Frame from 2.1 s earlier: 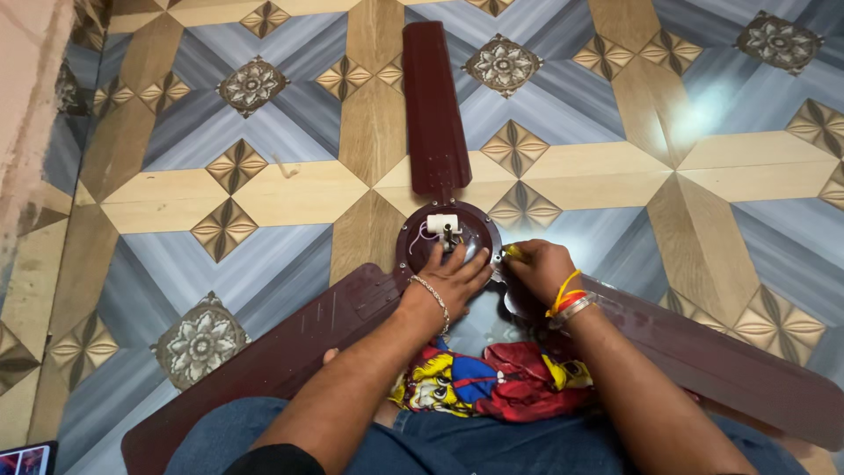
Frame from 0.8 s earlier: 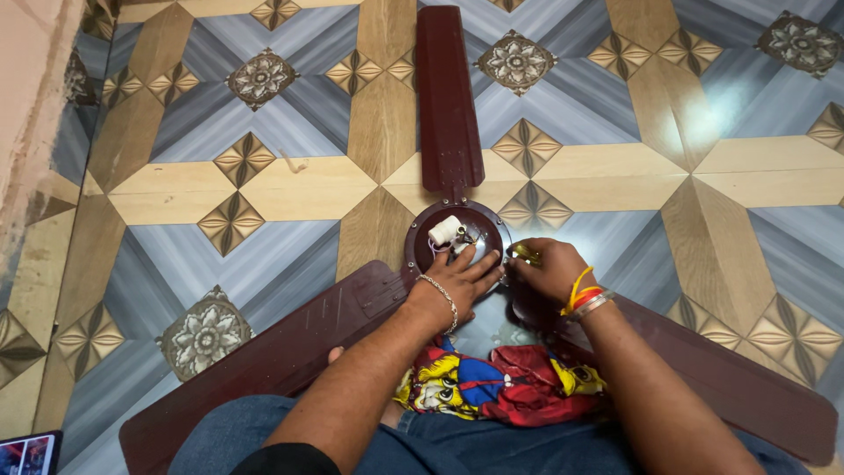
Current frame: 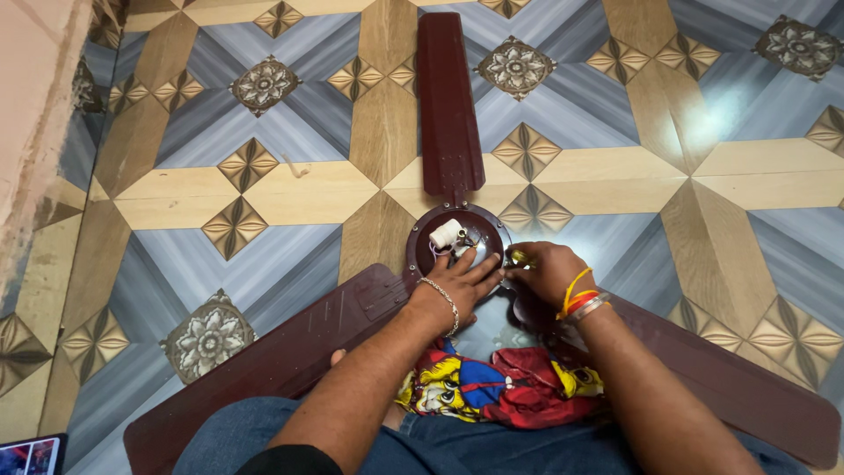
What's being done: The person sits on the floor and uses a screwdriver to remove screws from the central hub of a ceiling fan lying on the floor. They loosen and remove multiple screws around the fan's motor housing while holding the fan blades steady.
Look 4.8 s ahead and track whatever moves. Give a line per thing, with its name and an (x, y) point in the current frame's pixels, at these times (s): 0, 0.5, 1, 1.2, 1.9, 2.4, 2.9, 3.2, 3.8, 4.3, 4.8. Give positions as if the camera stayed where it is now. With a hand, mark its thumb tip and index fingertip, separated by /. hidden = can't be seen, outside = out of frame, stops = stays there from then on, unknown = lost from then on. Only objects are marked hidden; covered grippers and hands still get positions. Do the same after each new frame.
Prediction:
yellow-handled screwdriver: (516, 257) (518, 263) (505, 263) (504, 260) (547, 239) (571, 250) (537, 241) (536, 242) (524, 250) stops
left hand: (467, 319)/(501, 272) (467, 315)/(504, 272) (468, 322)/(498, 275) (469, 322)/(495, 278) (497, 271)/(496, 267) (507, 267)/(499, 266) stops
right hand: (508, 272)/(511, 250) (513, 270)/(516, 258) (501, 271)/(522, 261) (500, 270)/(522, 265) (539, 244)/(547, 231) (573, 235)/(582, 233) (534, 244)/(539, 232) (531, 243)/(536, 232) (513, 255)/(532, 248) (510, 253)/(536, 244) (524, 250)/(521, 239)

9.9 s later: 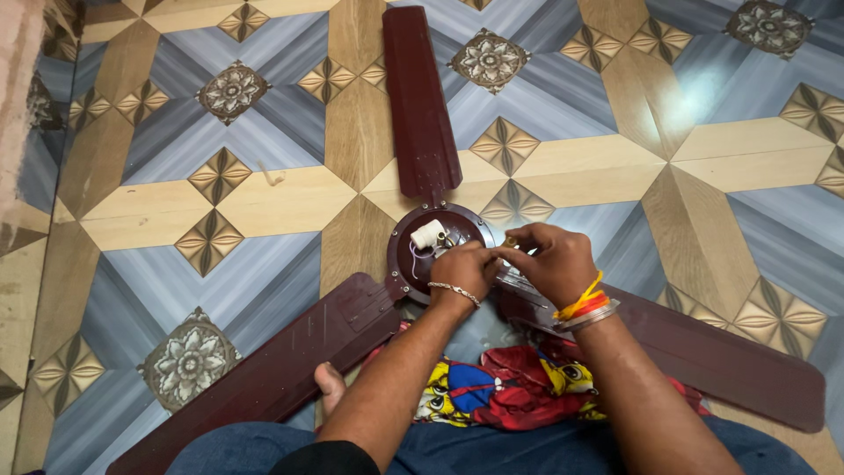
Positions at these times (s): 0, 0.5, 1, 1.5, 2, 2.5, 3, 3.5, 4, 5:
red, yellow and blue printed cloth: (505, 388) (505, 388) (505, 388) (505, 388) (505, 388) (505, 388) (505, 388) (505, 409) (522, 427) (517, 401)
left hand: (500, 263)/(496, 260) (496, 267)/(505, 260) (494, 265)/(495, 262) (496, 267)/(497, 262) (497, 262)/(498, 260) (497, 286)/(499, 246) (380, 293)/(368, 242) (479, 355)/(466, 318) (498, 406)/(488, 373) (480, 414)/(462, 375)
right hand: (498, 249)/(511, 232) (499, 253)/(516, 239) (495, 266)/(515, 234) (495, 256)/(498, 236) (496, 255)/(507, 235) (501, 250)/(514, 239) (520, 329)/(519, 327) (532, 353)/(539, 348) (526, 387)/(508, 355) (540, 380)/(533, 347)

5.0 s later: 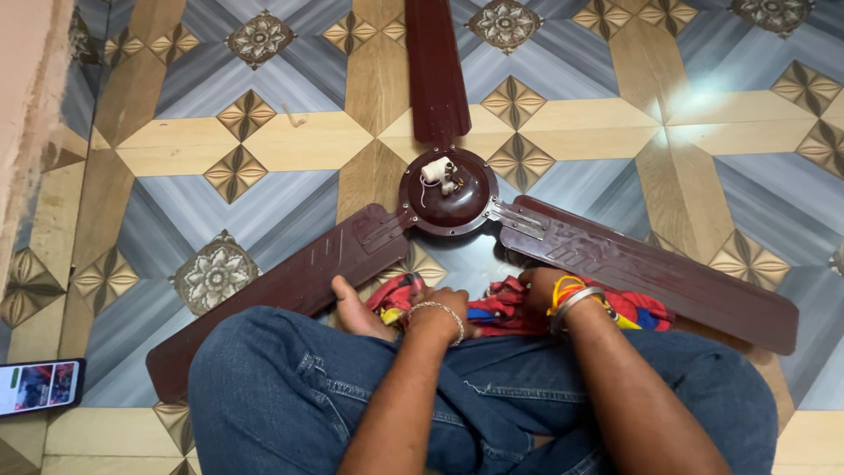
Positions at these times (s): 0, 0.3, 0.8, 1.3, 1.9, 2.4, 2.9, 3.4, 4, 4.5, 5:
yellow-handled screwdriver: hidden hidden hidden hidden hidden hidden hidden hidden (491, 254) (463, 207) (463, 206)
left hand: (472, 331)/(459, 303) (448, 295)/(448, 290) (451, 288)/(452, 280) (511, 323)/(499, 320) (523, 332)/(499, 321) (438, 234)/(429, 223) (445, 233)/(449, 229) (448, 237)/(448, 229) (456, 241)/(449, 230) stops
right hand: (525, 310)/(520, 285) (526, 282)/(533, 259) (525, 300)/(527, 260) (524, 256)/(531, 259) (528, 261)/(528, 260) (483, 241)/(484, 232) (459, 230)/(458, 222) (456, 235)/(456, 228) (497, 204)/(498, 203) (467, 205)/(469, 182) (465, 207)/(464, 179)

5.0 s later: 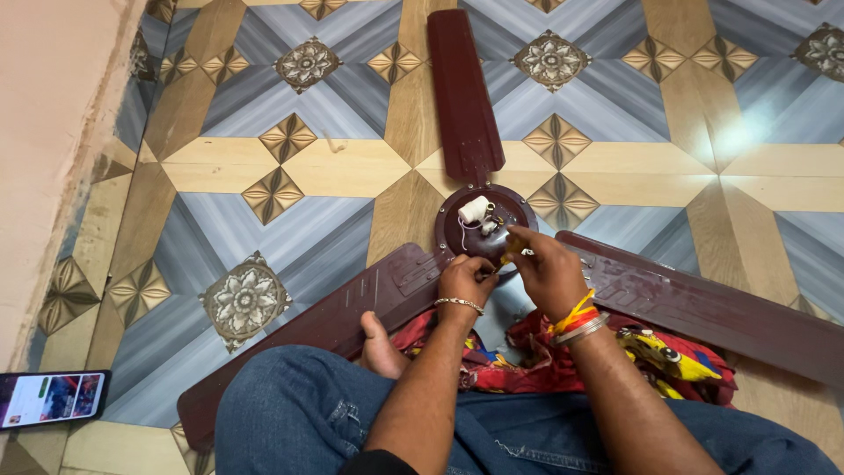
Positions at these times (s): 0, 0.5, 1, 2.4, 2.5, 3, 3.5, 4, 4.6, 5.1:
maroon three-blade ceiling fan: (487, 228) (487, 228) (487, 228) (485, 233) (487, 232) (491, 227) (503, 221) (514, 221) stops
yellow-handled screwdriver: (509, 252) (508, 254) (500, 259) (565, 311) (560, 314) hidden hidden hidden hidden hidden
left hand: (497, 279)/(491, 268) (499, 278)/(492, 267) (498, 280)/(493, 268) (443, 272)/(422, 234) (441, 275)/(420, 231) (450, 268)/(440, 235) (471, 243)/(436, 215) (465, 233)/(459, 281) (521, 299)/(482, 226) (503, 286)/(473, 224)
right hand: (511, 254)/(512, 224) (500, 261)/(502, 239) (497, 267)/(500, 247) (560, 272)/(574, 251) (555, 280)/(569, 256) (549, 295)/(575, 252) (561, 270)/(556, 259) (588, 243)/(582, 292) (516, 289)/(548, 232) (555, 275)/(543, 241)

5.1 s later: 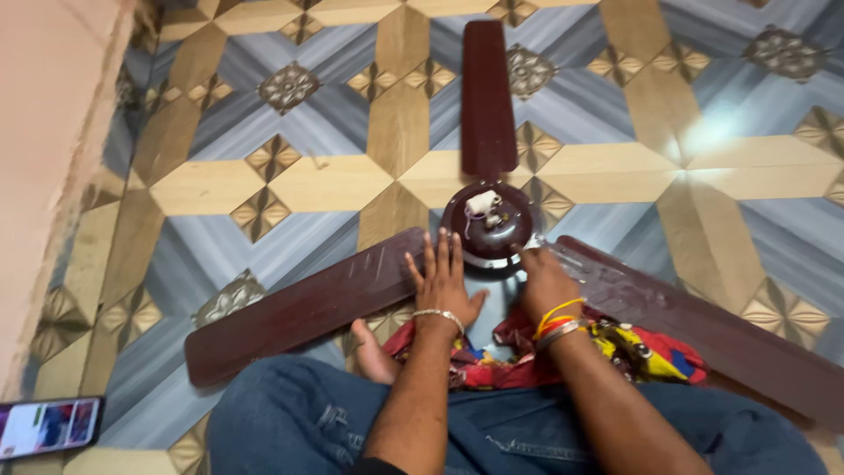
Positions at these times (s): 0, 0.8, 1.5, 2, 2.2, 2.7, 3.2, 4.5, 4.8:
yellow-handled screwdriver: hidden (560, 246) (519, 259) (507, 262) (506, 260) (511, 260) (509, 263) hidden hidden
left hand: (485, 290)/(452, 233) (428, 290)/(434, 255) (492, 282)/(487, 259) (500, 281)/(490, 267) (505, 277)/(494, 260) (507, 269)/(498, 264) (487, 286)/(482, 252) (506, 263)/(496, 248) (506, 265)/(502, 246)
right hand: (534, 277)/(520, 245) (557, 238)/(575, 227) (523, 259)/(533, 237) (513, 261)/(519, 240) (511, 263)/(515, 242) (504, 259)/(510, 242) (510, 264)/(507, 251) stops

